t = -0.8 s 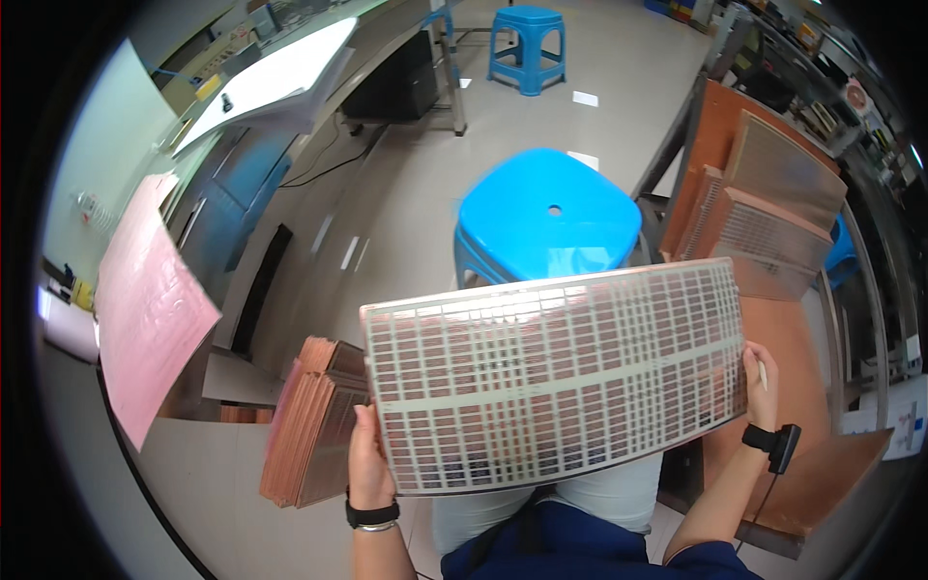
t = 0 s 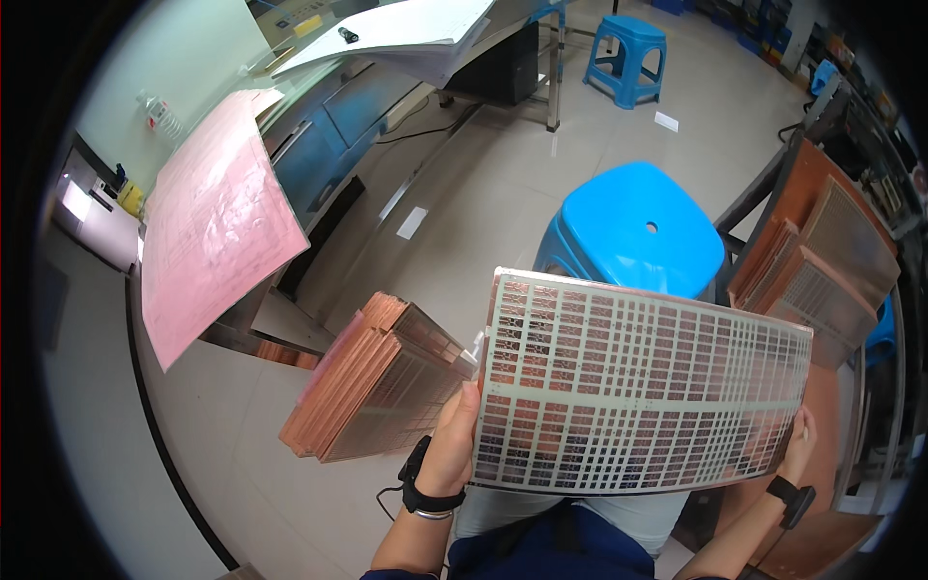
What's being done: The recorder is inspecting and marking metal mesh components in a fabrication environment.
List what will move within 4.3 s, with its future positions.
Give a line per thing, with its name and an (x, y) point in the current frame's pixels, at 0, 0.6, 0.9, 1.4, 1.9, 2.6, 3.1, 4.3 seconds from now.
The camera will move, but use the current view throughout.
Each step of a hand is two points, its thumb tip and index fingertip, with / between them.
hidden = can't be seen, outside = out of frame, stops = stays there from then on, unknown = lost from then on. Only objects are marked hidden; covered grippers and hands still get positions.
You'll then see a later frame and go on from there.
copper mesh panel: (652, 394) (651, 396) (648, 397) (651, 390) (683, 453) (681, 423) (680, 421) (688, 430)
white marker pen: (805, 429) (808, 431) (808, 418) (834, 450) hidden hidden hidden hidden
left hand: (464, 381)/(506, 377) (458, 377)/(508, 378) (458, 375)/(506, 392) (472, 400)/(484, 383) (527, 424)/(538, 407) (554, 407)/(555, 382) (549, 401)/(554, 378) (524, 410)/(541, 399)
right hand: (802, 410)/(796, 405) (804, 410)/(797, 408) (806, 409)/(801, 405) (826, 413)/(826, 397) unknown

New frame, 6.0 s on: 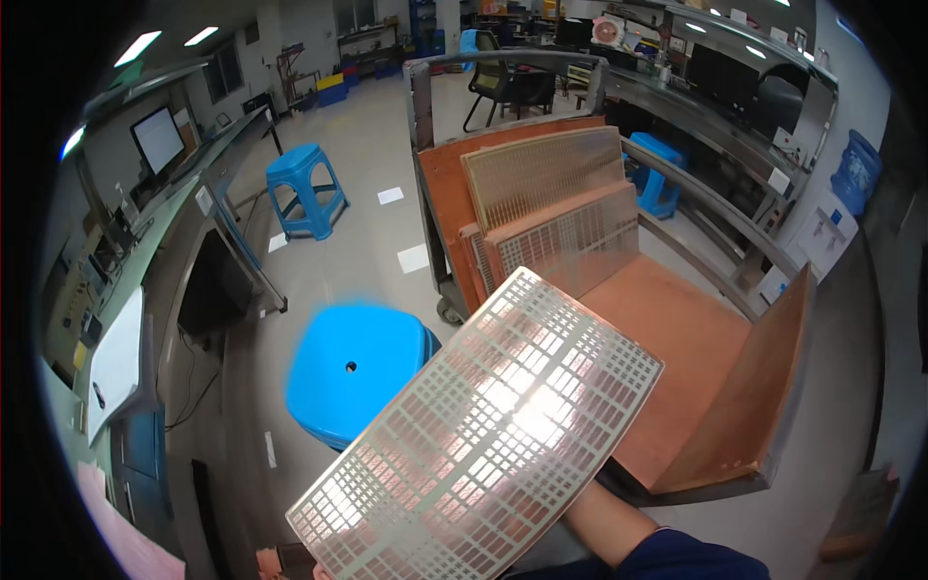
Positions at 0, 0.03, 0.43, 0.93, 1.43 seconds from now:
copper mesh panel: (486, 435) (489, 436) (490, 358) (629, 314) (572, 250)
white marker pen: hidden hidden (608, 439) (687, 351) (605, 284)
left hand: (330, 567)/(334, 554) (326, 568)/(333, 553) (377, 509)/(381, 495) (398, 498)/(401, 485) (360, 496)/(365, 482)
right hand: (544, 392)/(506, 388) (544, 392)/(506, 388) (588, 401)/(543, 385) (663, 325)/(667, 311) (596, 261)/(612, 259)

